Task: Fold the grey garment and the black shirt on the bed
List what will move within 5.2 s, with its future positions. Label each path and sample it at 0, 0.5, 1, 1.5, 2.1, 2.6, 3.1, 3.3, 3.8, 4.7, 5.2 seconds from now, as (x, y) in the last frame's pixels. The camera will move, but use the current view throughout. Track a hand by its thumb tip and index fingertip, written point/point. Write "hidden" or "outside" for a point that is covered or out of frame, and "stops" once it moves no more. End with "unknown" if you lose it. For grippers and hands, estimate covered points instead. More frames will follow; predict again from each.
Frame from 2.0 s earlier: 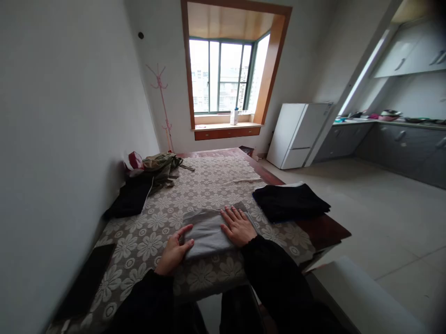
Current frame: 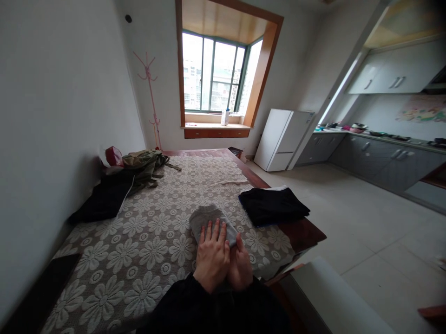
grey garment: (211, 225) (199, 241) (182, 268) (183, 286) (205, 262) (245, 283) (262, 259) (268, 242) (250, 207) (258, 185) (263, 187)
left hand: (225, 243)/(225, 222) (163, 245)/(181, 235) (153, 268)/(148, 252) (148, 287)/(138, 263) (166, 247)/(155, 224) (215, 264)/(215, 241) (225, 248)/(228, 224) (223, 224)/(222, 219) (212, 215)/(207, 213) stops
right hand: (239, 234)/(213, 224) (226, 268)/(199, 256) (200, 294)/(188, 271) (235, 273)/(235, 248) (251, 251)/(247, 218) (299, 298)/(288, 273) (317, 262)/(314, 239) (307, 229)/(301, 204) (266, 174)/(259, 175) (270, 160)/(264, 161) (281, 161)/(274, 161)

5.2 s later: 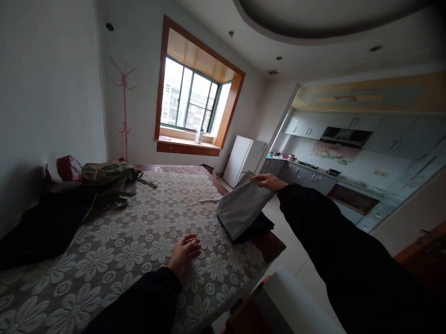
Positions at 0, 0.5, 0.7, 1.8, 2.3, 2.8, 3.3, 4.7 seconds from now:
grey garment: (242, 206) (242, 201) (242, 201) (246, 207) (246, 213) (246, 216) (242, 219) (251, 217)
left hand: (197, 240)/(194, 237) (197, 241)/(194, 236) (197, 241)/(194, 237) (197, 241)/(195, 237) (197, 241)/(195, 237) (197, 240)/(195, 237) (198, 241)/(196, 238) (191, 234)/(191, 234)
right hand: (256, 184)/(250, 183) (253, 182)/(246, 180) (253, 181)/(246, 180) (262, 190)/(255, 187) (264, 202)/(258, 199) (261, 206)/(257, 202) (242, 206)/(242, 201) (186, 232)/(180, 223)

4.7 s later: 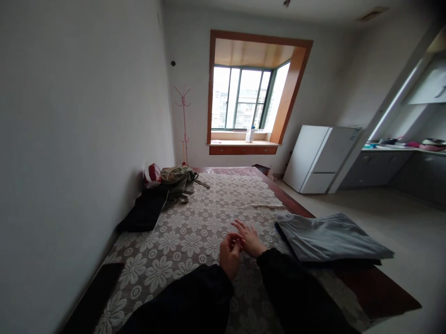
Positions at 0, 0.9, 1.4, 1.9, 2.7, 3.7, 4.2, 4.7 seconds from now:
black shirt: (144, 212) (152, 207) (189, 223) (225, 271) (239, 293) (223, 315) (219, 277) (218, 285)
left hand: (242, 240)/(242, 241) (149, 195)/(149, 199) (184, 197)/(191, 197) (186, 300)/(199, 269) (163, 292)/(179, 290) (137, 324)/(145, 313) (169, 228)/(166, 231) (167, 227)/(162, 225)
right hand: (237, 236)/(231, 226) (230, 242)/(228, 231) (227, 250)/(222, 232) (255, 271)/(235, 265) (322, 311)/(314, 285) (314, 314)/(302, 305) (268, 230)/(268, 234) (272, 234)/(267, 229)

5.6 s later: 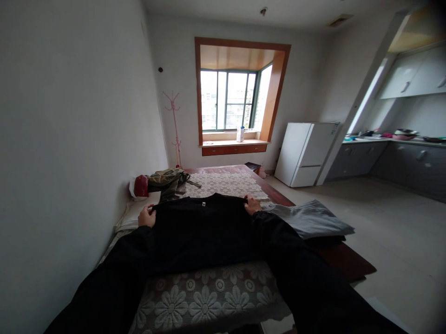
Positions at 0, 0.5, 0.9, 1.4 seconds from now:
left hand: (159, 209)/(156, 205) (173, 246)/(174, 230) (176, 244)/(176, 229) (140, 282)/(152, 261)
right hand: (243, 204)/(238, 197) (239, 235)/(236, 223) (238, 234)/(234, 223) (278, 263)/(265, 250)

